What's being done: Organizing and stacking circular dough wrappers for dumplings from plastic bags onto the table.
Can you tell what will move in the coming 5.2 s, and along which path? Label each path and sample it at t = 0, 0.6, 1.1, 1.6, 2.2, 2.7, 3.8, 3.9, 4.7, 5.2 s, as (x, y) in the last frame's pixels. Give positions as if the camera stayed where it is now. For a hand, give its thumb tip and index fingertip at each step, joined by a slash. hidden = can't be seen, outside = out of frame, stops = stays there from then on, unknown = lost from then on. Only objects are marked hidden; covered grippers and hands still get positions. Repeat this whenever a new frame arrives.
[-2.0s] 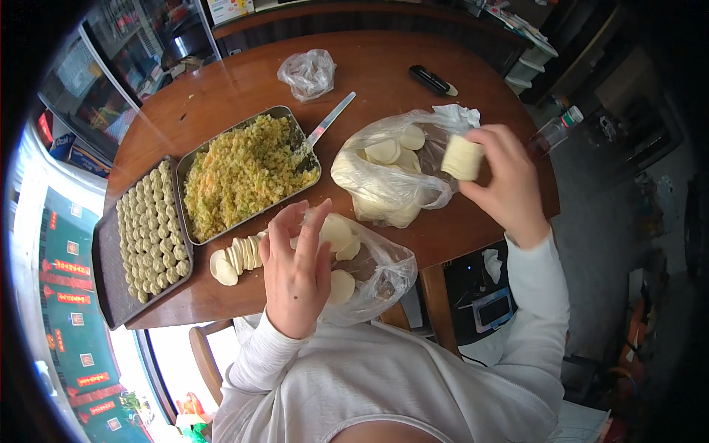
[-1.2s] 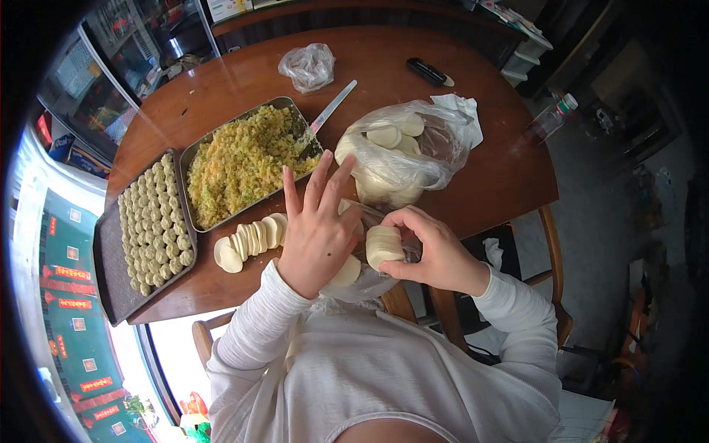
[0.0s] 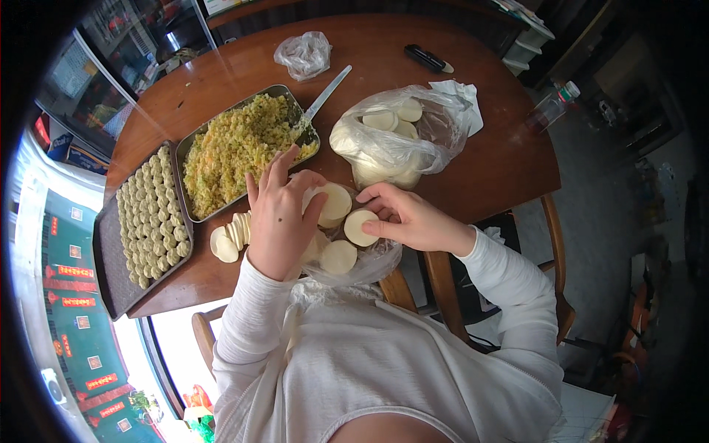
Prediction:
smaller clear plastic bag of wrappers: (349, 244) (354, 244) (369, 236) (366, 236) (342, 240) (328, 236) (356, 230) stops
left hand: (317, 198)/(314, 183) (359, 239)/(369, 215) (356, 238)/(372, 226) (349, 243)/(358, 219) (310, 201)/(300, 194) (261, 186)/(270, 187) (345, 247)/(346, 243) (336, 250)/(337, 247) (344, 293)/(345, 291) (380, 316)/(376, 262)
right hand: (363, 229)/(358, 204) (389, 238)/(389, 213) (420, 259)/(432, 251) (412, 264)/(425, 249) (362, 218)/(341, 197) (367, 227)/(343, 202) (369, 124)/(368, 108) (368, 134)/(365, 115) (374, 135)/(370, 123) (379, 130)/(373, 112)

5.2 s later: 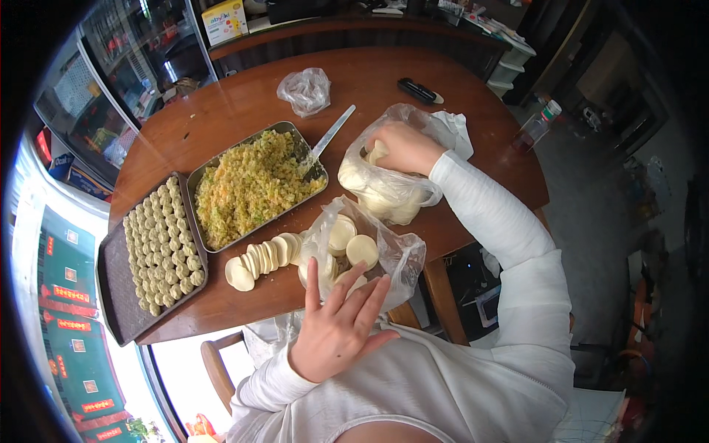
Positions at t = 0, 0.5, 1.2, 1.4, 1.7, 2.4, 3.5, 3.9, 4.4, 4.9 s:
smaller clear plastic bag of wrappers: (360, 253) (359, 261) (346, 264) (347, 264) (351, 259) (344, 252) (352, 253) stops
short stack of round dough wrappers: (377, 152) (409, 149) (378, 301) (387, 295) (395, 263) (386, 249) (391, 258) stops
left hand: (392, 333)/(387, 285) (398, 337)/(415, 302) (397, 345)/(416, 317) (396, 339)/(415, 313) (381, 345)/(386, 324) (378, 307)/(382, 276) (402, 303)/(410, 289) (412, 298)/(414, 283) (395, 301)/(396, 288) (399, 305)/(397, 291)
right hand: (379, 164)/(373, 147) (417, 158)/(408, 138) (397, 305)/(380, 297) (406, 296)/(391, 287) (409, 273)/(396, 259) (395, 262)/(384, 244) (414, 241)/(399, 229) (400, 238)/(395, 227) (380, 230)/(391, 224) (379, 230)/(388, 224)

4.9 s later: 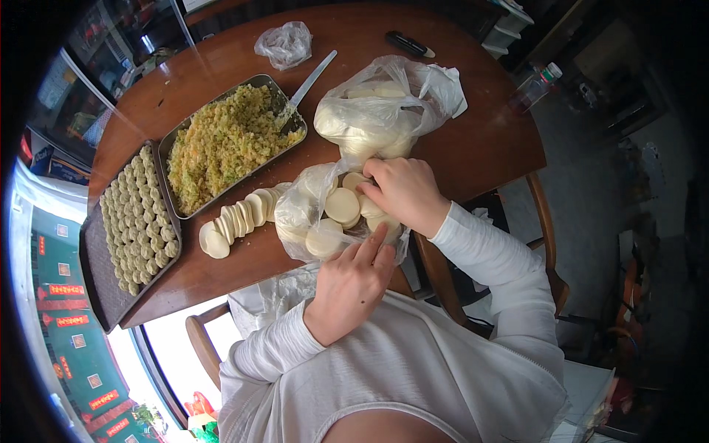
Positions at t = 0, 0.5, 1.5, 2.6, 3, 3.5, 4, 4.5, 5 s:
short stack of round dough wrappers: (379, 217) (379, 217) (379, 217) (379, 228) (382, 231) (381, 227) (380, 221) (388, 208) (374, 221)
left hand: (388, 268)/(386, 252) (388, 270)/(382, 254) (369, 267)/(382, 243) (388, 260)/(390, 263) (378, 256)/(387, 260) (391, 259)/(400, 264) (391, 260)/(401, 261) (398, 262)/(408, 260) (400, 264)/(410, 261)
right hand: (365, 185)/(375, 179) (367, 181)/(378, 178) (383, 208)/(390, 200) (393, 243)/(373, 209) (391, 251)/(376, 214) (393, 239)/(374, 208) (395, 231)/(375, 202) (396, 222)/(385, 191) (389, 233)/(378, 218)

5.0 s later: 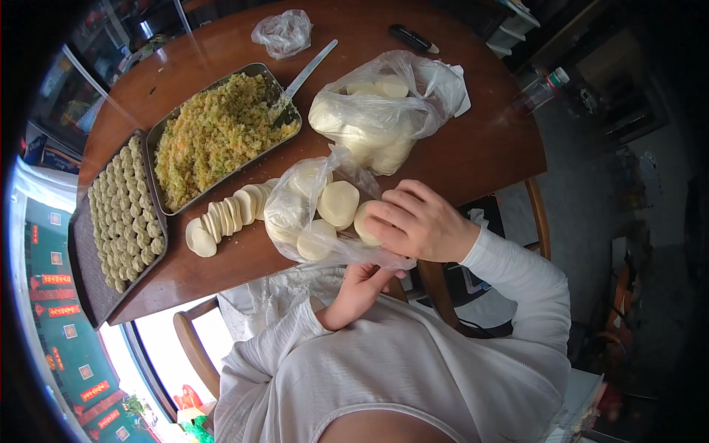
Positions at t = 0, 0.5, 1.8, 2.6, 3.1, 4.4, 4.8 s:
smaller clear plastic bag of wrappers: (330, 213) (374, 218) stops
larger clear plastic bag of wrappers: (380, 110) (380, 110) (379, 112) (381, 117) (374, 123) (368, 112) (368, 112)
short stack of round dough wrappers: (369, 223) (369, 214) (373, 200) stops
tall stack of round dough wrappers: hidden hidden hidden (360, 133) (361, 138) (372, 179) (371, 180)
left hand: (393, 266)/(404, 263) (402, 282)/(411, 281) (360, 171)/(379, 120) (343, 183)/(355, 167) (334, 201)/(353, 188) (370, 224)/(329, 125) (359, 217)/(343, 152)
right hand: (384, 235)/(373, 220) (388, 227)/(376, 216) (361, 109)/(365, 116) (364, 135)/(350, 123) (365, 159)/(352, 127) (357, 209)/(354, 137) (356, 226)/(357, 144)

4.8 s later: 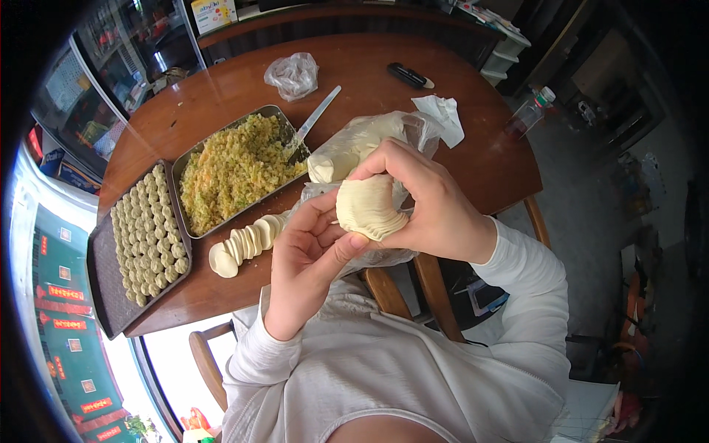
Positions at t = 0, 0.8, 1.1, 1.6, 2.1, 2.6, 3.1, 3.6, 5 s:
smaller clear plastic bag of wrappers: (360, 249) (331, 235) (330, 241) (331, 245) (345, 245) (343, 241) (337, 240) (342, 211) (350, 211)
tall stack of round dough wrappers: (369, 208) (383, 234) (370, 265) (366, 278) (345, 225) stops
left hand: (360, 239)/(347, 187) (361, 292)/(365, 275) (371, 306)/(370, 305) (366, 306)/(371, 303) (365, 301)/(368, 294) (354, 290)/(361, 284) (331, 262)/(324, 263) (349, 229)/(341, 228) (338, 176)/(332, 145)
right hand: (359, 247)/(356, 180) (385, 261)/(375, 213) (384, 281)/(357, 251) (379, 294)/(354, 267) (400, 262)/(400, 250) (364, 292)/(379, 270) (354, 282)/(388, 220) (369, 238)/(379, 185) (380, 137)/(389, 126)

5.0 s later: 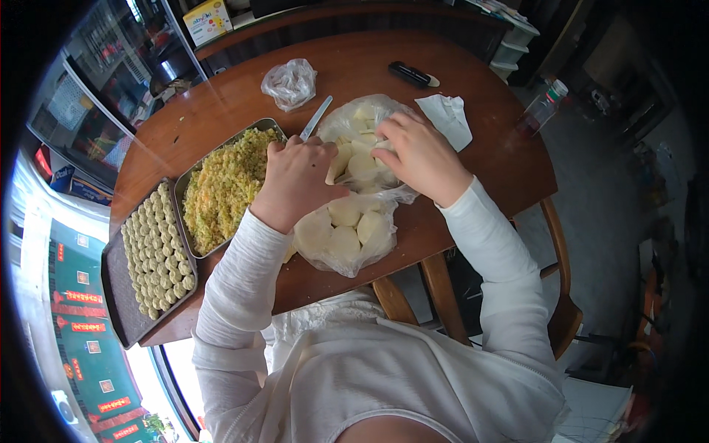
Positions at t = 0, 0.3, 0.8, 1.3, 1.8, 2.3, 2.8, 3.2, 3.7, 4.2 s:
smaller clear plastic bag of wrappers: (346, 233) (346, 233) (346, 233) (346, 233) (346, 233) (335, 236) (328, 233) (326, 234) (350, 234) (350, 234)
larger clear plastic bag of wrappers: (363, 142) (359, 143) (357, 143) (355, 143) (342, 147) (342, 147) (342, 147) (342, 147) (356, 135) (358, 135)
small stack of round dough wrappers: (384, 151) (384, 152) (388, 145) (392, 144) (371, 174) (358, 224) (342, 242) (343, 251) (346, 244) (346, 244)
left hand: (337, 190)/(329, 158) (319, 193)/(323, 158) (338, 180)/(325, 163) (342, 168)/(340, 157) (324, 234)/(301, 196) (303, 219)/(284, 178) (276, 195)/(265, 173) (277, 206)/(266, 191) (316, 169)/(296, 171) (306, 182)/(300, 185)
right hand: (377, 148)/(387, 136) (382, 164)/(393, 138) (388, 161)/(387, 133) (392, 159)/(387, 132) (371, 198)/(358, 162) (366, 236)/(348, 210) (351, 261)/(333, 234) (357, 259)/(335, 239) (345, 179)/(326, 159) (335, 190)/(305, 158)

